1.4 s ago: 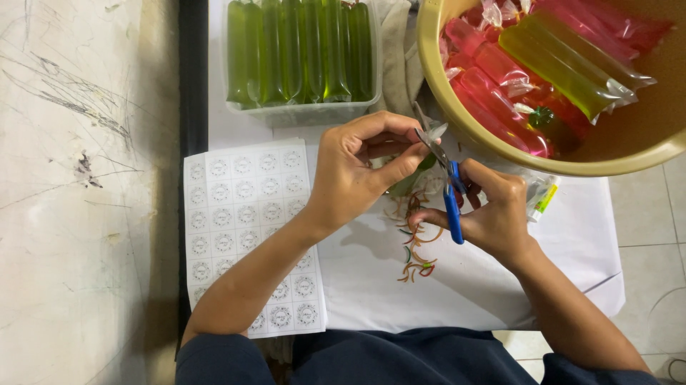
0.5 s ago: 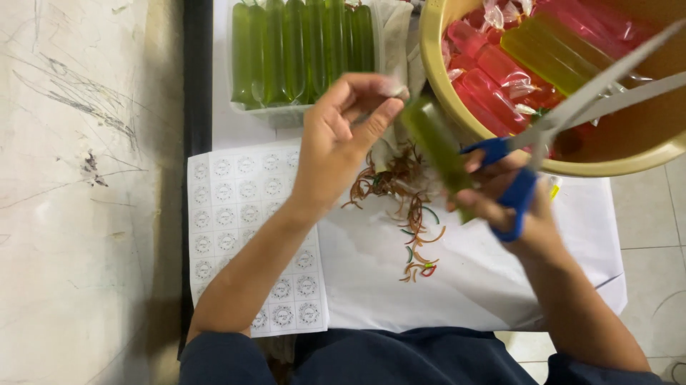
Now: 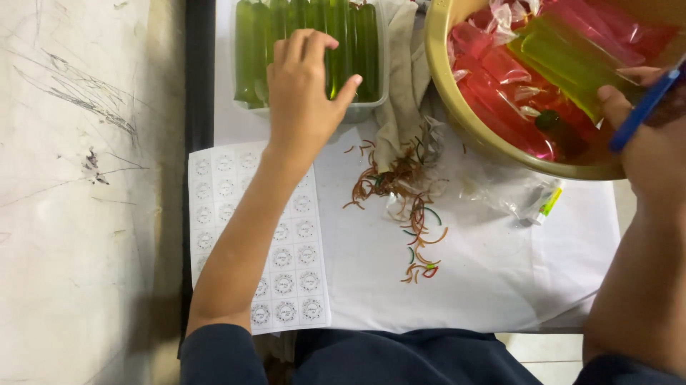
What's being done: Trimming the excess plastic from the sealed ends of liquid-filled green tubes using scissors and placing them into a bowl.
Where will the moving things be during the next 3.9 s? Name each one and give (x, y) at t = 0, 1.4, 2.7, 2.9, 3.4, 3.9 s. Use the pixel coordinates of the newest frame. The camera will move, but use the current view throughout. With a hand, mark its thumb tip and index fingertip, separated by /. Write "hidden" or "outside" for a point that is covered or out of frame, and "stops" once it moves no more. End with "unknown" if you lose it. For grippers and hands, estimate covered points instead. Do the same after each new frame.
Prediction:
blue-handled scissors: (656, 96) (458, 155) (453, 181) stops
green liquid-filled tube: (566, 71) (579, 104) stops
green liquid-filled tube: (339, 48) (401, 148) (422, 165) stops
left hand: (357, 76)/(334, 49) (394, 126)/(405, 112) (437, 140)/(436, 142) stops
right hand: (603, 90)/(622, 76) (432, 215)/(428, 189) (425, 231)/(442, 201) (426, 231)/(442, 202) (425, 228)/(442, 200) (424, 228)/(445, 205)

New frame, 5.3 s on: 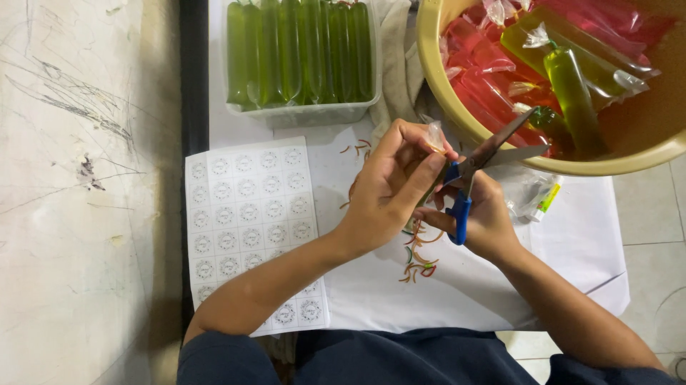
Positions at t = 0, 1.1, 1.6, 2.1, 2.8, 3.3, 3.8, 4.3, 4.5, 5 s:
blue-handled scissors: (469, 169) (469, 166) (452, 164) (456, 168) (446, 171) (446, 170) (447, 170) (463, 162) (453, 163) (457, 159)
green liquid-filled tube: (427, 184) (417, 196) (409, 180) (405, 176) (401, 175) (399, 176) (397, 176) (404, 173) (407, 163) (407, 172)
left hand: (438, 159)/(435, 151) (438, 167)/(434, 152) (439, 154)/(434, 140) (425, 154)/(425, 140) (422, 150)/(419, 140) (420, 148)/(413, 140) (417, 146)/(410, 139) (427, 155)/(427, 125) (430, 168)/(428, 114) (431, 182)/(432, 117)
right hand: (425, 217)/(442, 190) (435, 238)/(425, 180) (419, 220)/(422, 184) (423, 216)/(440, 184) (425, 218)/(459, 194) (433, 214)/(467, 196) (434, 215)/(473, 199) (422, 206)/(448, 180) (415, 204)/(437, 180) (416, 201)/(429, 167)

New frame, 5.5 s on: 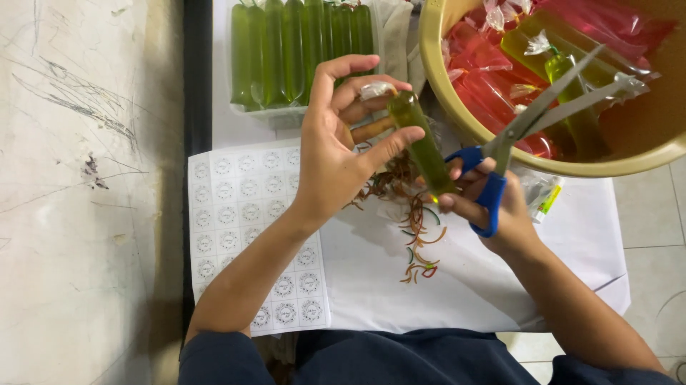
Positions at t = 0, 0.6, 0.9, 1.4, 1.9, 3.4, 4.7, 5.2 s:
blue-handled scissors: (506, 144) (666, 172) (662, 158) (655, 156) (600, 152) (433, 175) (474, 156) (468, 164)
green liquid-filled tube: (421, 144) (646, 48) (631, 52) (610, 24) stops
green liquid-filled tube: (315, 45) (315, 45) (315, 45) (315, 45) (334, 42) (359, 125) (423, 173) (415, 193)
left hand: (419, 136)/(375, 68) (331, 79)/(319, 60) (337, 81)/(320, 54) (337, 83)/(331, 75) (346, 85)/(345, 74) (375, 83)/(404, 112) (430, 130)/(459, 96) (420, 140)/(425, 133)
right hand: (441, 202)/(459, 180) (661, 103)/(642, 104) (642, 100)/(658, 73) (626, 111)/(659, 64) (496, 182)/(523, 162) (409, 226)/(409, 200) (418, 215)/(422, 182) (427, 234)/(416, 211)

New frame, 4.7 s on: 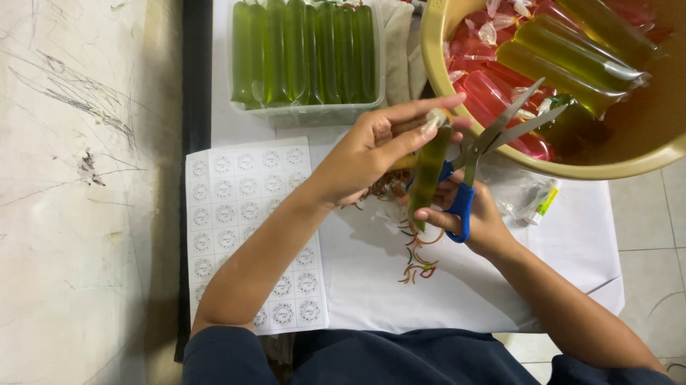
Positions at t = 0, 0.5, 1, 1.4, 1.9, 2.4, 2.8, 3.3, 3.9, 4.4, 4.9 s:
blue-handled scissors: (474, 158) (468, 166) (460, 171) (458, 175) (456, 177) (456, 177) (460, 178) (449, 177) (444, 188) (433, 184) (432, 181)
green liquid-filled tube: (428, 173) (422, 194) (419, 198) (416, 192) (415, 195) (418, 182) (422, 186) (415, 188) (403, 176) stops
left hand: (433, 131)/(461, 99) (424, 141)/(428, 134) (426, 147)/(429, 144) (435, 149)/(442, 131) (429, 163)/(424, 147) (442, 146)/(421, 139) (433, 140)/(436, 136) (421, 143)/(425, 146) (425, 149)/(420, 145) (421, 148)/(409, 145) (410, 153)/(403, 139)
right hand: (418, 217)/(421, 183) (427, 235)/(416, 212) (420, 238)/(407, 214) (408, 225)/(407, 195) (412, 228)/(421, 206) (411, 216)/(426, 189) (412, 220)/(428, 189) (412, 231)/(415, 191) (412, 242)/(420, 188) (404, 233)/(436, 209) (408, 223)/(436, 199)

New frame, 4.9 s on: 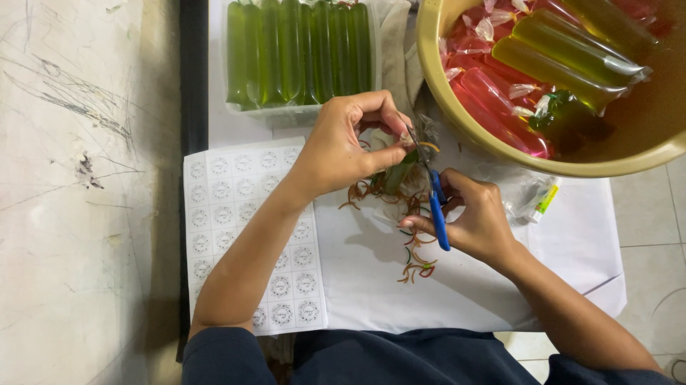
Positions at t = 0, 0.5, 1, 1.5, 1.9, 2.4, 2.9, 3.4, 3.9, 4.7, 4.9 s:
blue-handled scissors: (431, 180) (430, 179) (429, 177) (454, 170) (470, 172) (471, 171) (460, 161) (446, 176) (450, 170) stops
green liquid-filled tube: (399, 171) (398, 171) (398, 171) (416, 190) (417, 192) (421, 175) (418, 180) (415, 160) (413, 166) stops
left hand: (406, 152)/(399, 138) (410, 149)/(376, 122) (409, 146)/(371, 120) (423, 178)/(421, 155) (428, 149)/(427, 141) (426, 140)/(417, 133) (428, 152)/(410, 147) (424, 142)/(404, 145) (429, 157)/(414, 155) stops
right hand: (406, 222)/(435, 198) (403, 221)/(437, 200) (404, 221)/(439, 203) (409, 218)/(414, 182) (412, 230)/(410, 198) (415, 212)/(440, 189) (422, 214)/(426, 163) (409, 226)/(446, 179) (414, 213)/(466, 188) (416, 208)/(471, 197) (416, 210)/(474, 201)

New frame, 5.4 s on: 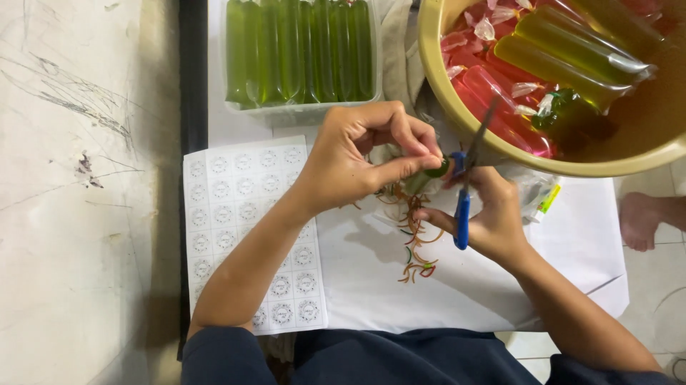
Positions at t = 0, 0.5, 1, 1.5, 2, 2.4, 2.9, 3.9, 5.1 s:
blue-handled scissors: (467, 171) (481, 160) (498, 153) (632, 132) (638, 75) (588, 64) (609, 74) (623, 90) (446, 160)
green liquid-filled tube: (426, 175) (426, 188) (426, 180) (517, 94) (553, 57) (523, 70) (517, 77) (495, 110) (495, 110)
green liquid-filled tube: (289, 48) (289, 48) (289, 48) (289, 48) (289, 48) (289, 48) (289, 48) (326, 38) (376, 152)
left hand: (435, 169)/(414, 161) (429, 160)/(415, 144) (417, 136)/(408, 117) (383, 90)/(375, 62) (301, 62)/(280, 44) (314, 77)/(286, 43) (300, 73)/(310, 54) (304, 81)/(324, 39) (412, 113)/(400, 101)
right hand: (418, 219)/(446, 179) (424, 217)/(433, 182) (435, 212)/(447, 187) (550, 146)/(565, 118) (588, 86)/(617, 66) (540, 106)/(583, 78) (550, 103)/(582, 88) (549, 134)/(588, 88) (418, 214)/(419, 185)

